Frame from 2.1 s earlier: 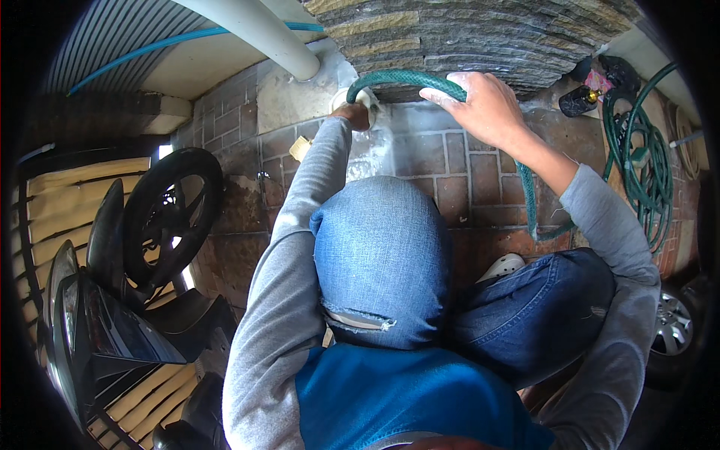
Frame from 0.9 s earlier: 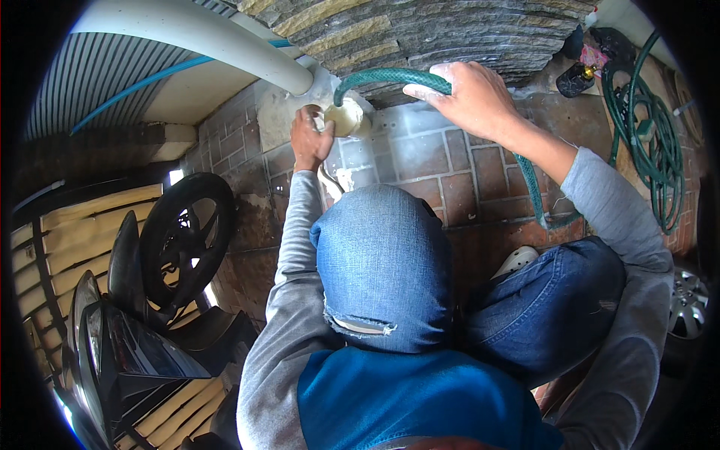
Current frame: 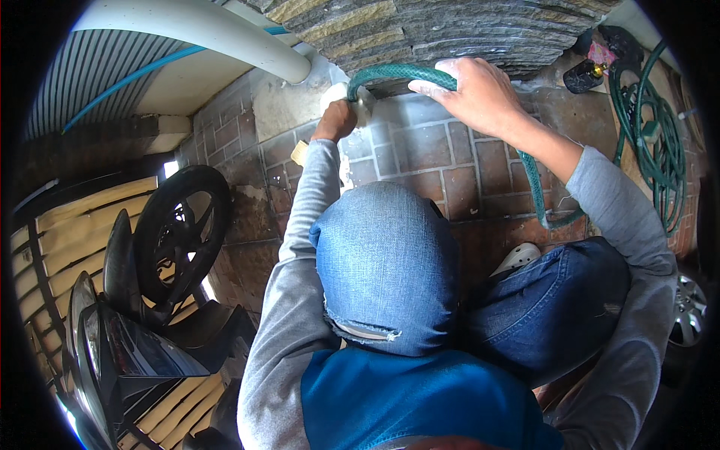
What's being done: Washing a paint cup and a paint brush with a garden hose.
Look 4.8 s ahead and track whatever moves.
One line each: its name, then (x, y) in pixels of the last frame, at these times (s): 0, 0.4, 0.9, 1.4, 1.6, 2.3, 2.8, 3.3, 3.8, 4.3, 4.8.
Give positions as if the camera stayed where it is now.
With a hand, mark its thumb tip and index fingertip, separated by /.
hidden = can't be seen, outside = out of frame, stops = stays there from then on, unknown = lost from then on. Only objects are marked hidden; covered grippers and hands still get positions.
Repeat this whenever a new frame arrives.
left hand: (352, 107)/(351, 105) (358, 109)/(353, 108) (364, 111)/(360, 108) (357, 111)/(357, 108) (344, 121)/(348, 119) (375, 117)/(358, 116) (335, 115)/(323, 99) (340, 107)/(328, 100) (361, 111)/(357, 112) (366, 111)/(360, 109) (366, 129)/(363, 123)

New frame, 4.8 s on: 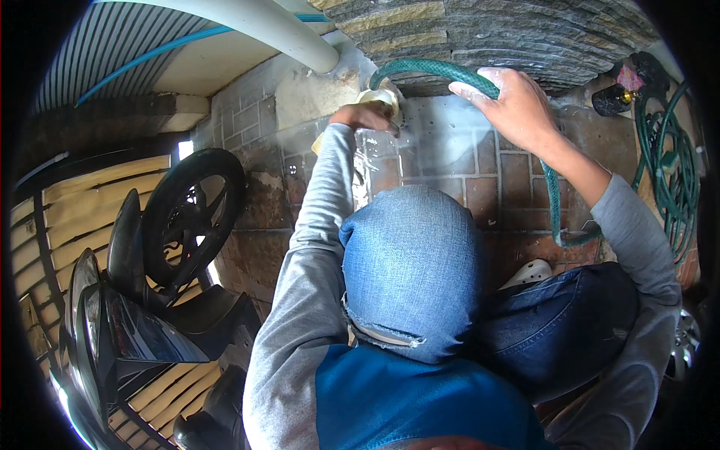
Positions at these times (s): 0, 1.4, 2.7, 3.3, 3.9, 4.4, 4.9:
green garden hose: (484, 84) (484, 87) (482, 88) (466, 92) (476, 92) (476, 87) (478, 76)
left hand: (392, 127)/(389, 121) (395, 119)/(387, 115) (392, 121)/(384, 113) (382, 120)/(380, 112) (389, 122)/(383, 111) (393, 121)/(384, 112) (398, 124)/(391, 106)
right hand: (458, 90)/(474, 88) (456, 97)/(479, 81) (455, 93)/(478, 89) (443, 97)/(466, 96) (448, 99)/(471, 95) (446, 99)/(470, 92) (452, 86)/(474, 89)

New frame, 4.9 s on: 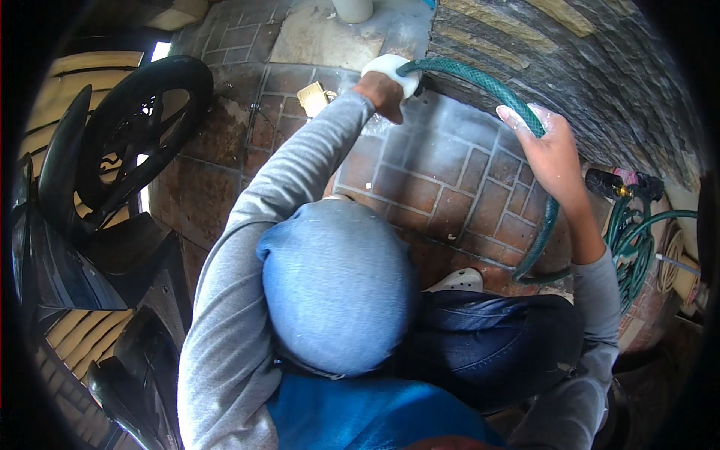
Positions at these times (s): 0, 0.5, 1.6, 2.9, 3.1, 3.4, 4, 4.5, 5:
white plastic paint cup: (391, 75) (393, 76) (394, 79) (391, 75) (388, 83) (387, 85) (381, 56) (369, 68) (368, 66)
left hand: (406, 108)/(408, 88) (407, 99)/(402, 95) (376, 67)/(377, 61) (404, 96)/(404, 92) (390, 77)/(378, 71) (366, 53)/(368, 73) (355, 42)/(359, 46) (387, 92)/(381, 82) (390, 97)/(379, 78)
right hand: (503, 112)/(514, 123) (501, 109)/(514, 121) (500, 107)/(512, 115) (494, 111)/(506, 113) (493, 105)/(504, 111) (495, 101)/(505, 106) (499, 97)/(508, 106) (493, 106)/(505, 110) (481, 112)/(498, 122)

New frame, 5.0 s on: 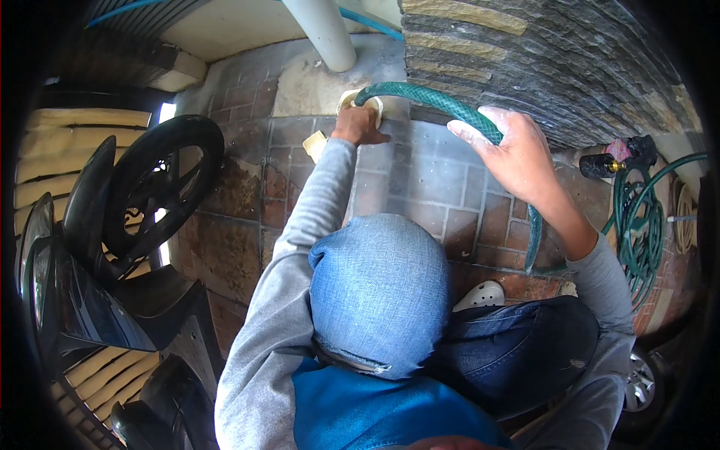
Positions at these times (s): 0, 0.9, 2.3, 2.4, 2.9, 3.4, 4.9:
green garden hose: (488, 127) (487, 121) (481, 127) (482, 127) (476, 130) (470, 133) (479, 131)
white plastic paint cup: (360, 109) (371, 122) stops
left hand: (384, 134)/(372, 119) (373, 115)/(364, 103) (371, 114)/(374, 103) (369, 114)/(372, 100) (372, 126)/(369, 124) (387, 129)/(377, 131) (399, 138)/(377, 133)

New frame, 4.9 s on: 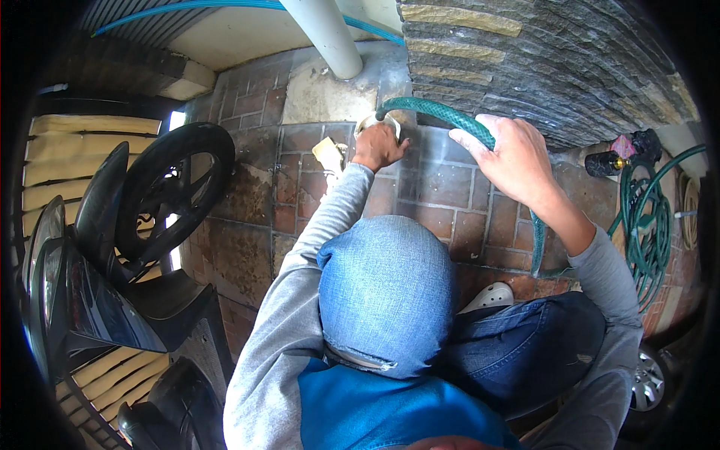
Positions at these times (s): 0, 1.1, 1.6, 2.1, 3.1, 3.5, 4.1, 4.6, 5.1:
left hand: (406, 142)/(385, 138) (393, 144)/(383, 142) (388, 139)/(382, 133) (383, 129)/(366, 121) (365, 120)/(356, 115) (375, 136)/(370, 137) (366, 133)/(368, 134) (381, 134)/(377, 131) (376, 132)/(378, 132)

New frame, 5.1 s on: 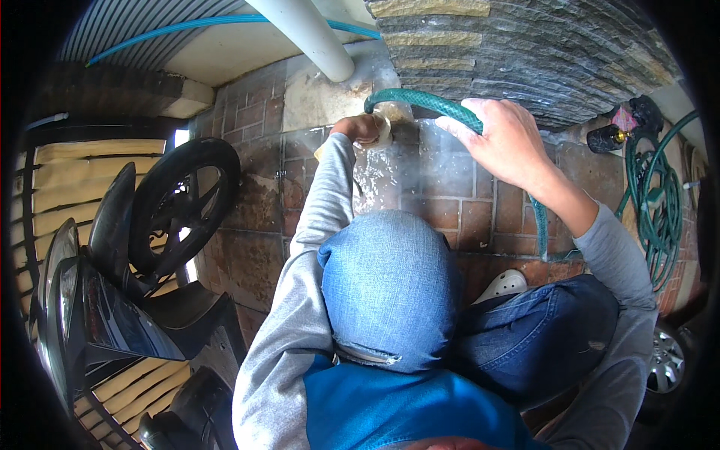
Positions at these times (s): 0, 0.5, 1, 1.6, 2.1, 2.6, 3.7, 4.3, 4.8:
white plastic paint cup: (370, 128) (370, 130) (371, 134) (372, 126) (309, 132) (303, 102) (373, 129) (371, 126) (367, 135)
left hand: (375, 131)/(377, 130) (383, 132)/(379, 131) (348, 119)/(345, 124) (394, 136)/(363, 120) (337, 131)/(319, 91) (319, 109)/(296, 64) (357, 128)/(359, 121) (379, 116)/(375, 121) (382, 132)/(376, 138)

